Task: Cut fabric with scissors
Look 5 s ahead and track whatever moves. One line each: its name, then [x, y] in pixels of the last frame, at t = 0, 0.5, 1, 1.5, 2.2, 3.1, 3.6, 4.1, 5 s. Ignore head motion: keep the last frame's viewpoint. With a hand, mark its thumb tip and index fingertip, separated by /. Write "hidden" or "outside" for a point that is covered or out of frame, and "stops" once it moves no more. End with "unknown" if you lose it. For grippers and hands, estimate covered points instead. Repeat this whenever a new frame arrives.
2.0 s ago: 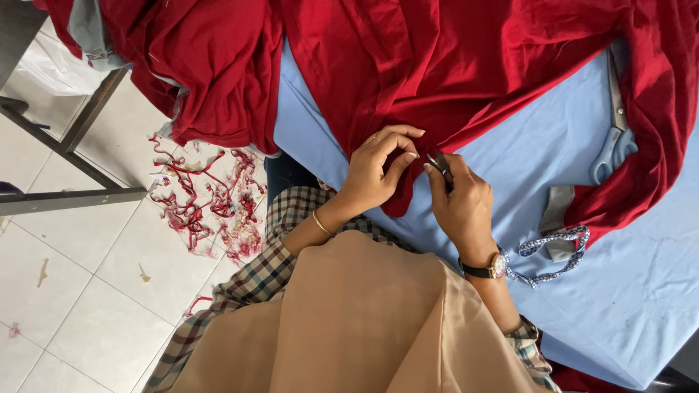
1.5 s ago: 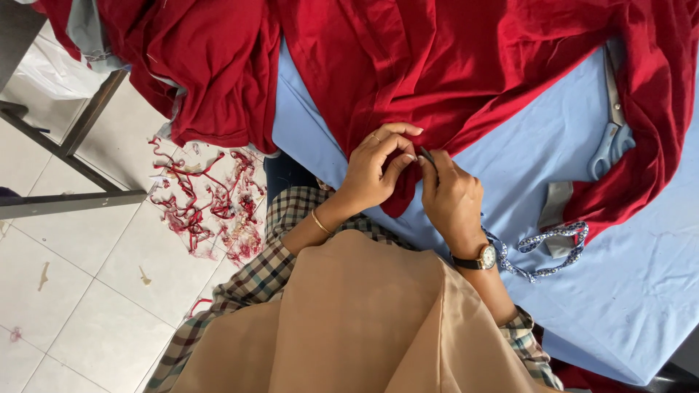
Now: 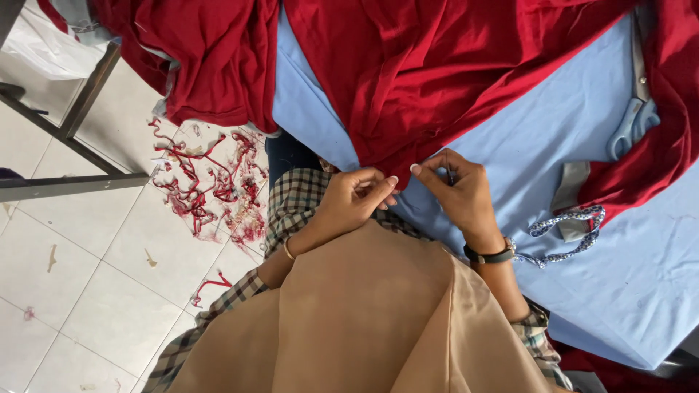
red long-sleeved shirt with grey trim: [448, 49] [446, 47] [489, 25] [489, 29] [488, 4] [471, 22] [449, 25] [446, 40] [457, 28]
large blue-handled scissors: [641, 90] [641, 90] [641, 90] [641, 90] [641, 90] [549, 151] [517, 186] [443, 190] [436, 217]
dark thread snips with patterned cord: [450, 175] [459, 178] [641, 258] [692, 266] hidden [616, 309] stops
left hand: [395, 180]/[393, 195] [381, 182]/[380, 190] [381, 162]/[365, 167] [389, 200]/[390, 173] [367, 186]/[358, 119] [379, 195]/[355, 127] [362, 193]/[360, 123] [392, 228]/[371, 138] [389, 173]/[390, 151]
right hand: [415, 165]/[418, 170] [432, 168]/[434, 179] [536, 205]/[549, 191] [667, 249]/[687, 253] [635, 160]/[647, 140] [496, 185]/[533, 192] [532, 238]/[516, 212] [432, 221]/[441, 211] [427, 248]/[456, 241]

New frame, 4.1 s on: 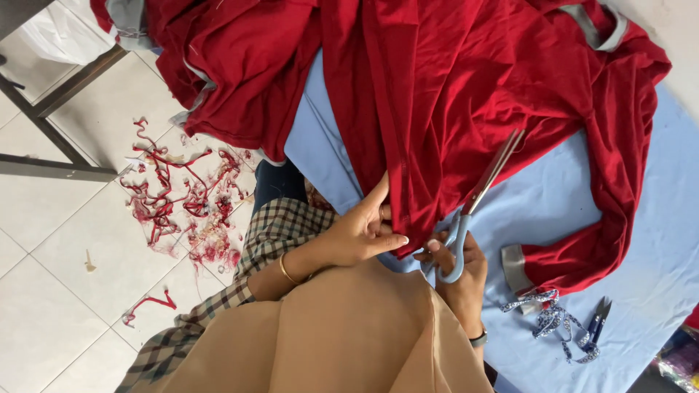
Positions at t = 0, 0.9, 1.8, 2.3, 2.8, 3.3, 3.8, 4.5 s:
red long-sleeved shirt with grey trim: [481, 98] [483, 93] [489, 89] [495, 88] stops
large blue-handled scissors: [466, 210] [454, 233] [434, 246] [436, 246] [437, 244] [437, 244] [434, 243] [432, 239]
left hand: [407, 241]/[400, 162] [406, 196]/[407, 179] [412, 206]/[417, 184] [414, 201]/[421, 184] [416, 202]/[422, 185] [417, 199]/[423, 189] [415, 200]/[420, 181] [410, 199]/[417, 180]
right hand: [434, 245]/[440, 240] [421, 272]/[448, 269] [412, 285]/[434, 285] [418, 291]/[437, 289] [423, 295]/[439, 290] [417, 286]/[437, 298] [439, 305]/[439, 295] [437, 302]/[438, 291]

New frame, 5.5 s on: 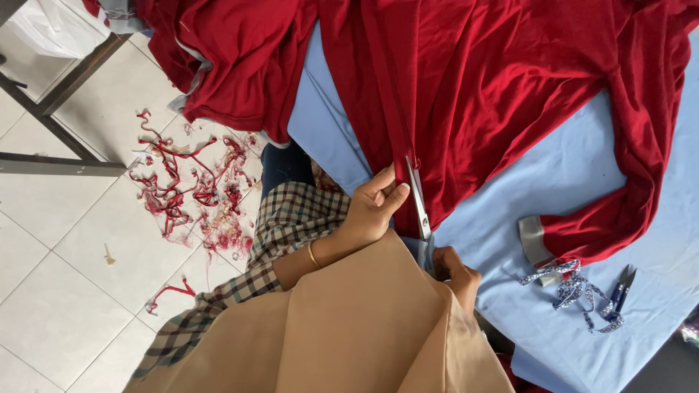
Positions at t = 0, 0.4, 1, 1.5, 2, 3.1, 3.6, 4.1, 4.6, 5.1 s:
red long-sleeved shirt with grey trim: [491, 71] [491, 72] [484, 74] [483, 74] [477, 76] [478, 67] [481, 67] stops
large blue-handled scissors: [424, 226] [424, 225] [419, 223] [418, 223] [418, 220] [419, 212] [417, 211] [415, 210] stops
left hand: [407, 187]/[413, 167] [403, 183]/[413, 163] [398, 183]/[408, 173] [394, 179]/[400, 171] [393, 181]/[400, 160] [394, 174]/[395, 159] [392, 170]/[387, 184] [386, 163]/[374, 192] [386, 169]/[394, 150] [384, 158]/[363, 183]
right hand: [425, 281]/[435, 275] [410, 263]/[432, 277] [432, 287]/[426, 271] [430, 288]/[425, 273] [426, 282]/[426, 269] [403, 252]/[429, 262] [391, 254]/[426, 257] [397, 248]/[423, 258] [391, 249]/[420, 251] [389, 251]/[422, 256]

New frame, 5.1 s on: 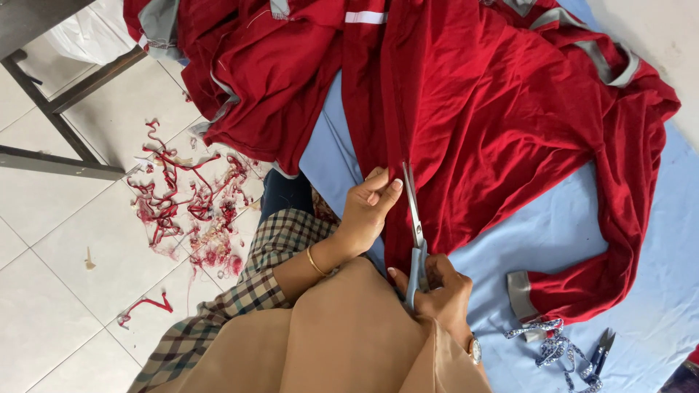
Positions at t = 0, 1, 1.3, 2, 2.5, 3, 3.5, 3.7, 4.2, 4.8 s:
red long-sleeved shirt with grey trim: [494, 118] [492, 117] [488, 118] [486, 121] [483, 122] [480, 122] stops
large blue-handled scissors: [418, 233] [416, 226] [415, 220] stops
left hand: [400, 183]/[378, 203] [398, 179]/[379, 196] [396, 182]/[400, 184] [395, 182]/[400, 176] [392, 176]/[375, 193] [392, 180]/[385, 192] [388, 172]/[384, 190] [389, 176]/[378, 189] [388, 177]/[391, 190] [389, 183]/[397, 173]
right hand: [392, 272]/[423, 280] [391, 268]/[424, 272] [392, 261]/[423, 269] [389, 260]/[419, 265] [388, 265]/[417, 268] [387, 261]/[421, 262] [394, 258]/[421, 269] [388, 266]/[419, 269] [394, 258]/[419, 269] [390, 258]/[421, 267]

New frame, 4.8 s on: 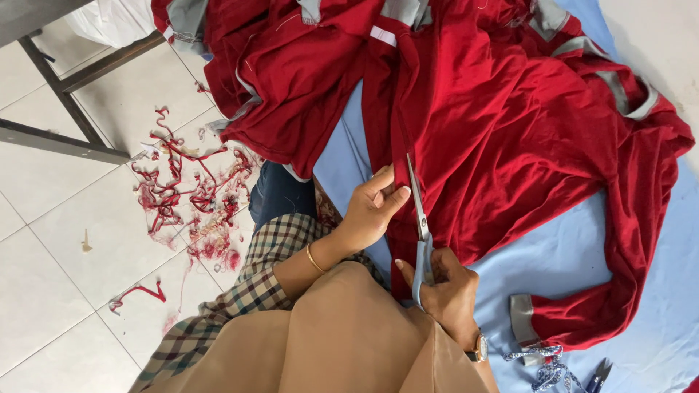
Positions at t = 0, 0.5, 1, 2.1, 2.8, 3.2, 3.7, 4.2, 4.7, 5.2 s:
red long-sleeved shirt with grey trim: [505, 142] [504, 143] [504, 143] [501, 148] [496, 148] [496, 149] [490, 150] stops
left hand: [407, 190]/[416, 181] [405, 185]/[393, 198] [399, 179]/[405, 183] [399, 191]/[402, 193] [396, 192]/[403, 188] [397, 196]/[401, 189] [394, 199]/[396, 197] [389, 189]/[371, 207] [391, 199]/[381, 208] [387, 192]/[371, 211]
right hand: [400, 265]/[430, 276] [397, 270]/[428, 272] [404, 265]/[430, 272] [398, 266]/[434, 271] [395, 273]/[426, 275] [399, 265]/[426, 275] [391, 273]/[421, 271] [392, 276]/[417, 277] [393, 273]/[421, 272] [395, 268]/[418, 275]

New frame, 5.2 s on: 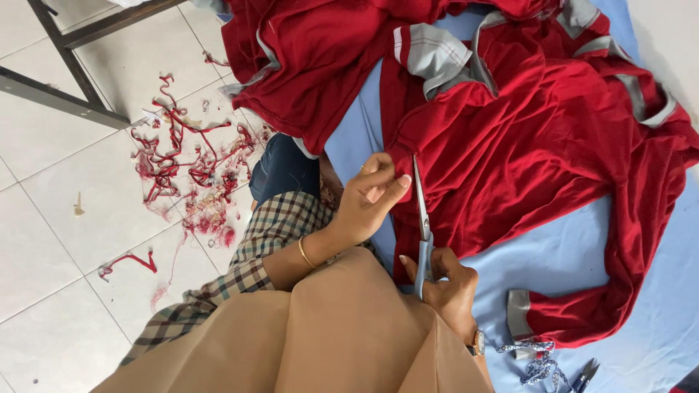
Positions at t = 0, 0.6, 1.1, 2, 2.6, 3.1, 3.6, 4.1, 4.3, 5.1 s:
large blue-handled scissors: [425, 227] [427, 229] [424, 232] [424, 237] [421, 238] [412, 246] [431, 260] [431, 256] [433, 254] [440, 255]
left hand: [407, 184]/[388, 201] [410, 194]/[393, 205] [407, 192]/[389, 204] [408, 189]/[395, 203] [405, 182]/[391, 202] [394, 170]/[400, 187] [395, 160]/[406, 167] [397, 164]/[409, 161] [398, 164]/[409, 161] [399, 161]/[416, 155]
right hand: [403, 262]/[426, 271] [406, 263]/[430, 271] [396, 273]/[426, 272] [392, 272]/[422, 274] [394, 272]/[420, 279] [389, 282]/[412, 288] [441, 314]/[434, 299] [442, 309]/[435, 296] [444, 307]/[437, 294] [449, 309]/[449, 297]

